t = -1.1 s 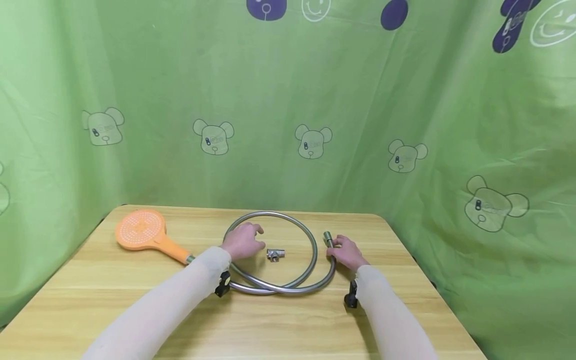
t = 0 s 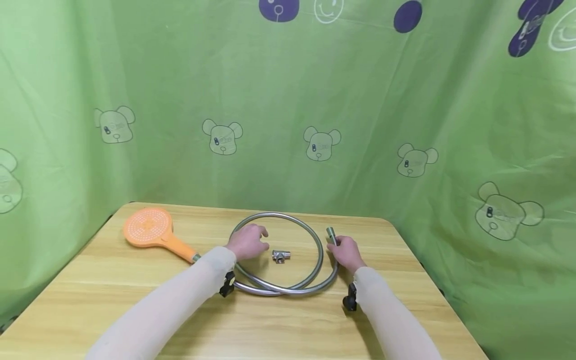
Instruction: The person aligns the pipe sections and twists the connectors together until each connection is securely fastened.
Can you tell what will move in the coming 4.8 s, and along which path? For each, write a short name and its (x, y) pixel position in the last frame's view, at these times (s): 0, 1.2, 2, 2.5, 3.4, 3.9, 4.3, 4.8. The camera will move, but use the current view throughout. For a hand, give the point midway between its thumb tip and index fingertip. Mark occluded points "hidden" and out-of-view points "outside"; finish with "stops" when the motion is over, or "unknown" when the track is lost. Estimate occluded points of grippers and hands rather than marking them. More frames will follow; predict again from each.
small chrome valve connector: (281, 256) (282, 255) (283, 255) (283, 255) (282, 254) (281, 254) (278, 243) (274, 235)
left hand: (283, 240) (294, 251) (296, 257) (296, 255) (296, 254) (294, 253) (293, 244) (289, 236)
right hand: (342, 244) (341, 236) (340, 235) (341, 237) (340, 236) (336, 235) (335, 231) (330, 228)

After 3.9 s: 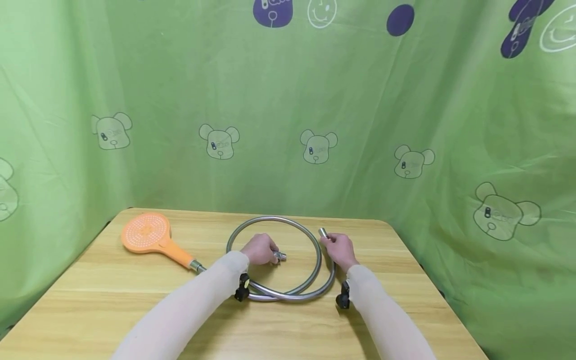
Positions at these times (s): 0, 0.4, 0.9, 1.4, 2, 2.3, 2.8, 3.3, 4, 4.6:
small chrome valve connector: (279, 257) (276, 246) (272, 238) (269, 232) (270, 228) (271, 228) (273, 228) (274, 230) stops
left hand: (292, 256) (290, 247) (287, 239) (285, 232) (285, 227) (287, 228) (290, 228) (291, 229) (292, 233) (289, 235)
right hand: (335, 237) (333, 233) (328, 231) (322, 228) (315, 229) (311, 230) (307, 232) (304, 233) (303, 235) (300, 236)

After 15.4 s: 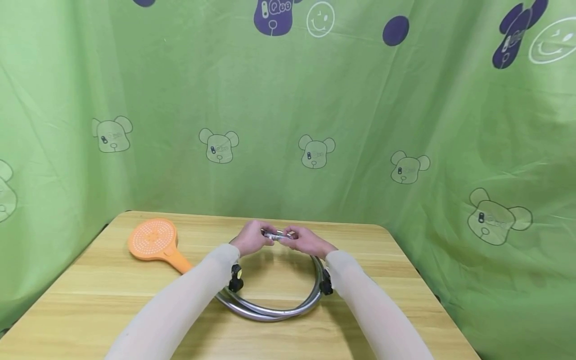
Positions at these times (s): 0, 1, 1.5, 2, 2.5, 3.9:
small chrome valve connector: (269, 236) (268, 234) (268, 236) (268, 235) (269, 235) (294, 229)
right hand: (295, 240) (295, 240) (296, 240) (296, 241) (296, 240) (316, 239)

